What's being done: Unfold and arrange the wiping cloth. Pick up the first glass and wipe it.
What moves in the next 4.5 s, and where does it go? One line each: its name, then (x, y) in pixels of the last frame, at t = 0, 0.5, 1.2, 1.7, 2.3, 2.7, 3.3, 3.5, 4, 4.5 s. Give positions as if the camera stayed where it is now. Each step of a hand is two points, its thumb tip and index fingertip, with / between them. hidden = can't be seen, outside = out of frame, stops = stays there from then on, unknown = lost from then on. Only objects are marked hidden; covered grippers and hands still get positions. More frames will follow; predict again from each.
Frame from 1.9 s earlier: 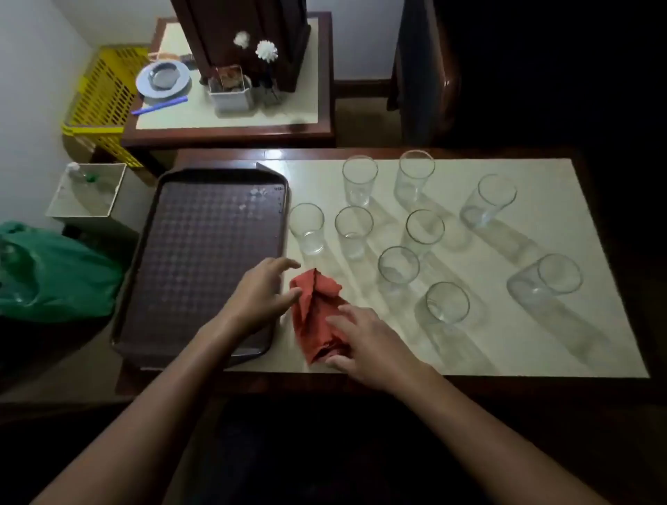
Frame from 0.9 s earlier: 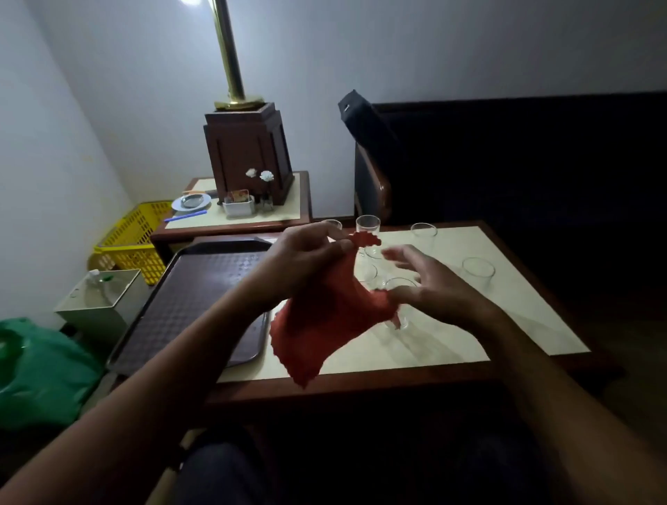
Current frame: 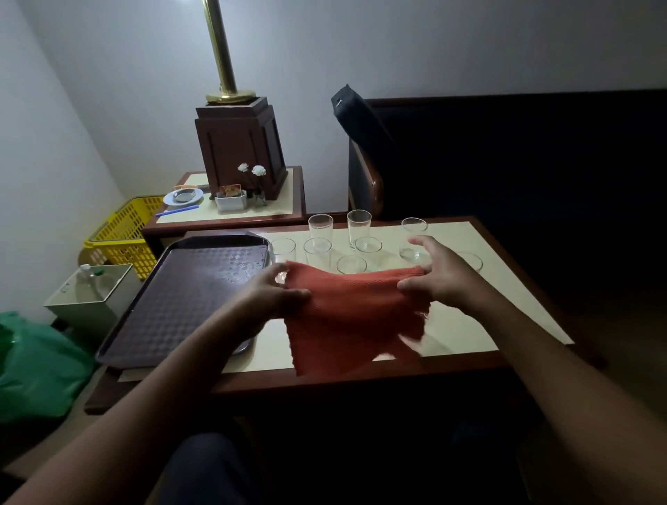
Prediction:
red wiping cloth: (352, 315) (344, 302) (356, 297) (378, 318) (394, 325) (444, 308) (413, 295) (371, 309) (322, 296) (327, 281)
clear drinking glass: (389, 289) (389, 289) (389, 289) (389, 289) (389, 289) (389, 289) (377, 295) (371, 308) (333, 300) (329, 282)
left hand: (307, 297)/(301, 272) (295, 301)/(307, 269) (345, 276)/(345, 284) (361, 303)/(363, 294) (374, 328)/(374, 329) (394, 305)/(373, 295) (391, 324)/(383, 285) (375, 338)/(378, 292) (343, 319)/(325, 283) (325, 286)/(319, 267)
right hand: (396, 290)/(406, 243) (386, 313)/(380, 273) (371, 281)/(362, 277) (388, 299)/(384, 289) (405, 327)/(406, 321) (453, 300)/(459, 290) (430, 300)/(425, 290) (399, 318)/(383, 308) (371, 353)/(336, 297) (354, 305)/(330, 271)

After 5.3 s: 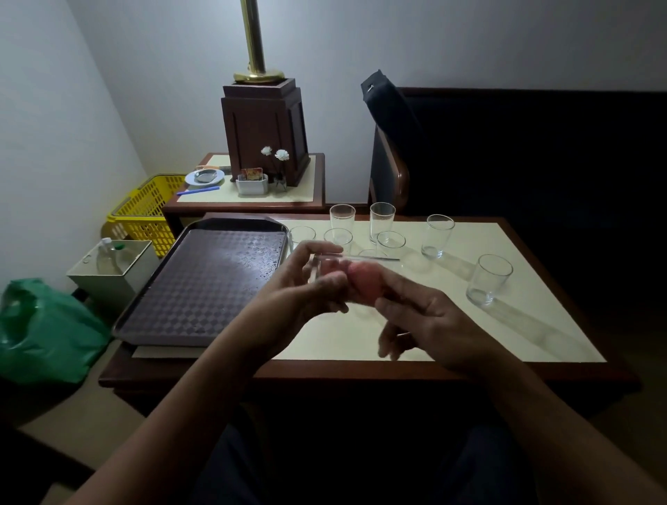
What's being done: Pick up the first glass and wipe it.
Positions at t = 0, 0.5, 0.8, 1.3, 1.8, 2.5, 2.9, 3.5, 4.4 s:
red wiping cloth: (354, 281) (357, 284) (357, 285) (362, 282) (367, 298) (382, 292) (385, 321) (396, 307) (396, 319)
clear drinking glass: (354, 281) (358, 285) (355, 286) (356, 281) (351, 289) (339, 301) (364, 303) (366, 312) (358, 313)
left hand: (341, 281)/(339, 260) (348, 295)/(350, 252) (349, 296)/(347, 265) (348, 297)/(345, 258) (341, 274)/(346, 277) (325, 276)/(336, 294) (347, 330)/(345, 290) (351, 273)/(348, 298) (345, 291)/(338, 281)
right hand: (380, 306)/(361, 270) (385, 301)/(369, 268) (379, 306)/(366, 270) (379, 305)/(373, 277) (371, 320)/(369, 289) (392, 300)/(389, 295) (381, 299)/(381, 302) (384, 307)/(397, 277) (408, 311)/(382, 287)

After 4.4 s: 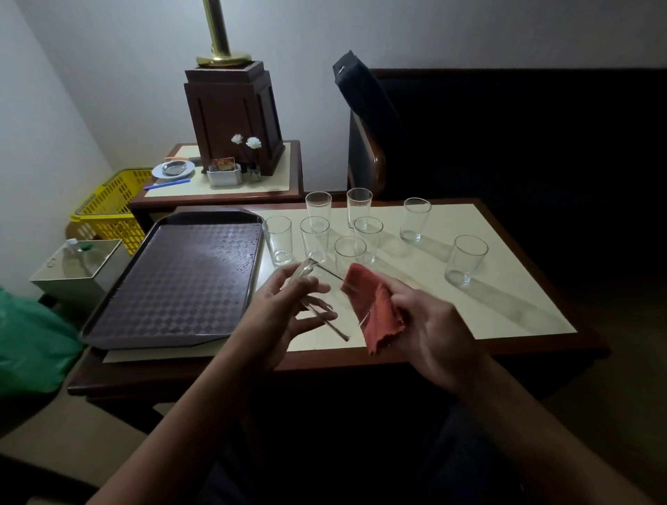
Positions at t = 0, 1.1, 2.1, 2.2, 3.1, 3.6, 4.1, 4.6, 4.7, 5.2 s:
red wiping cloth: (372, 305) (372, 309) (395, 296) (376, 319) (383, 308) (370, 318) (359, 329) (360, 318) (370, 322) (347, 360)
clear drinking glass: (331, 302) (339, 314) (349, 314) (340, 318) (332, 322) (323, 330) (318, 334) (291, 326) (303, 338) (311, 357)
left hand: (320, 280)/(314, 271) (339, 299)/(332, 291) (336, 300)/(338, 288) (329, 282)/(334, 301) (324, 311)/(323, 308) (309, 298)/(313, 310) (299, 298)/(318, 312) (291, 306)/(311, 306) (317, 360)/(322, 321) (312, 335)/(314, 335)
right hand: (383, 296)/(357, 274) (340, 345)/(349, 276) (357, 334)/(359, 284) (357, 355)/(355, 284) (352, 355)/(350, 283) (344, 372)/(340, 289) (328, 370)/(334, 295) (358, 316)/(348, 298) (384, 293)/(354, 299) (325, 408)/(327, 334)

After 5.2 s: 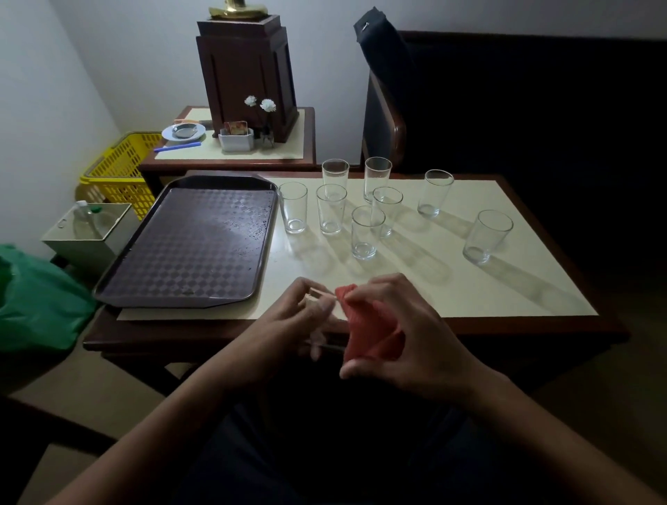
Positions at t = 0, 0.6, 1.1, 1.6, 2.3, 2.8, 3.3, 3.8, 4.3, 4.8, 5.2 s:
red wiping cloth: (369, 326) (372, 312) (377, 308) (372, 321) (377, 307) (377, 310) (392, 287) (386, 305) (392, 315) (338, 342) (344, 349)
clear drinking glass: (331, 321) (337, 314) (332, 311) (332, 312) (333, 310) (337, 321) (345, 301) (347, 318) (345, 296) (314, 305) (315, 331)
left hand: (335, 298)/(334, 300) (336, 308)/(332, 288) (332, 314)/(333, 281) (333, 300)/(329, 291) (334, 325)/(333, 286) (338, 313)/(331, 287) (345, 291)/(333, 289) (351, 342)/(336, 295) (353, 323)/(323, 285) (311, 277)/(337, 303) (320, 286)/(337, 313)
right hand: (345, 372)/(349, 298) (353, 319)/(349, 291) (353, 342)/(349, 292) (351, 353)/(346, 285) (353, 351)/(351, 289) (353, 346)/(348, 298) (377, 293)/(380, 257) (364, 312)/(358, 285) (397, 279)/(359, 327) (332, 354)/(337, 301) (342, 353)/(337, 327)

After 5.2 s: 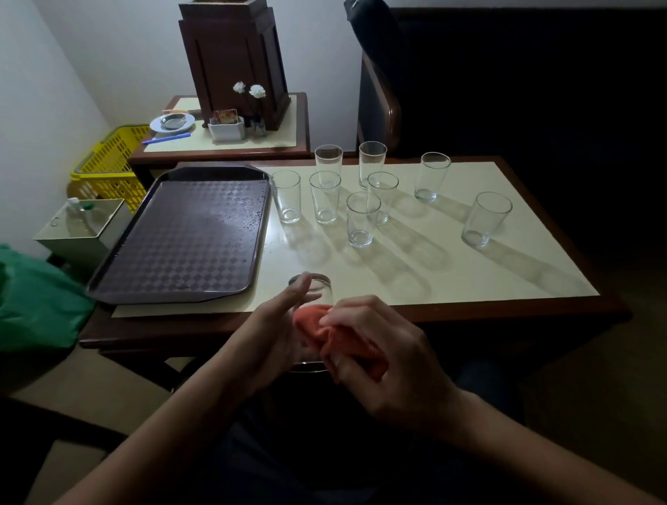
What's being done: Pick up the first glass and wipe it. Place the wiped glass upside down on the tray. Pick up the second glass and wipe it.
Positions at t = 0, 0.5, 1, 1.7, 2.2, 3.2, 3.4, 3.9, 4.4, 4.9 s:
red wiping cloth: (340, 339) (326, 331) (364, 325) (370, 305) (390, 275) (357, 243) (357, 245) (365, 251) (393, 239) (349, 265)
clear drinking glass: (310, 322) (292, 314) (344, 309) (341, 306) (271, 232) (238, 178) (240, 173) stops
clear drinking glass: (288, 197) (288, 197) (288, 197) (288, 197) (288, 197) (288, 197) (288, 197) (286, 194) (288, 203) (312, 260)
left hand: (314, 275)/(332, 302) (280, 266)/(298, 286) (327, 341)/(321, 281) (329, 304)/(324, 285) (277, 251)/(253, 210) (244, 178)/(225, 159) (246, 174)/(221, 150) (301, 215)/(277, 193) (304, 208)/(289, 196) (322, 286)/(313, 250)
right hand: (337, 343)/(332, 317) (322, 347)/(331, 306) (360, 329)/(339, 341) (365, 311)/(359, 291) (387, 277)/(376, 270) (356, 239)/(351, 236) (357, 241)/(350, 237) (367, 249)/(360, 245) (395, 232)/(390, 222) (354, 270)/(347, 251)

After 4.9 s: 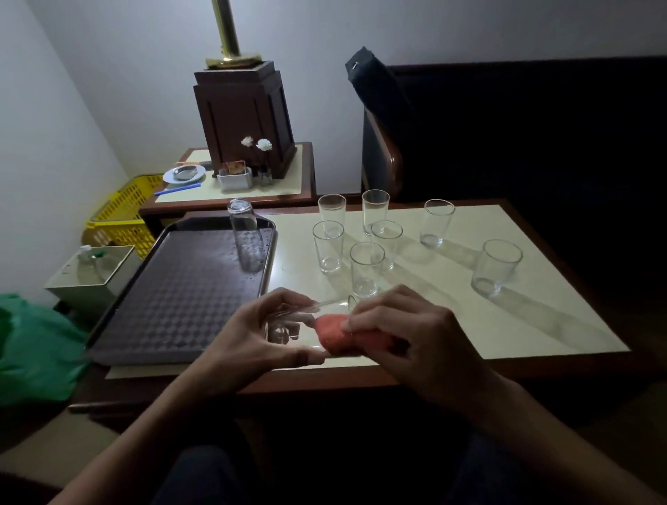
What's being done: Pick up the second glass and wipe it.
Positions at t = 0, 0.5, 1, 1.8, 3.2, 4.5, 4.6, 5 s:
red wiping cloth: (349, 334) (312, 378) (319, 377) (324, 373) (341, 367) (372, 335) (398, 322) (355, 383)
clear drinking glass: (311, 326) (308, 374) (322, 370) (327, 372) (314, 363) (295, 354) (292, 352) (322, 410)
left hand: (320, 358)/(312, 313) (306, 359)/(306, 352) (309, 367)/(318, 342) (312, 398)/(312, 345) (315, 390)/(309, 335) (289, 360)/(289, 333) (286, 342)/(287, 334) (318, 384)/(321, 390)
right hand: (354, 341)/(347, 317) (371, 398)/(317, 380) (348, 398)/(315, 364) (352, 398)/(323, 357) (351, 397)/(343, 354) (397, 331)/(381, 336) (408, 328)/(404, 322) (356, 400)/(355, 365)

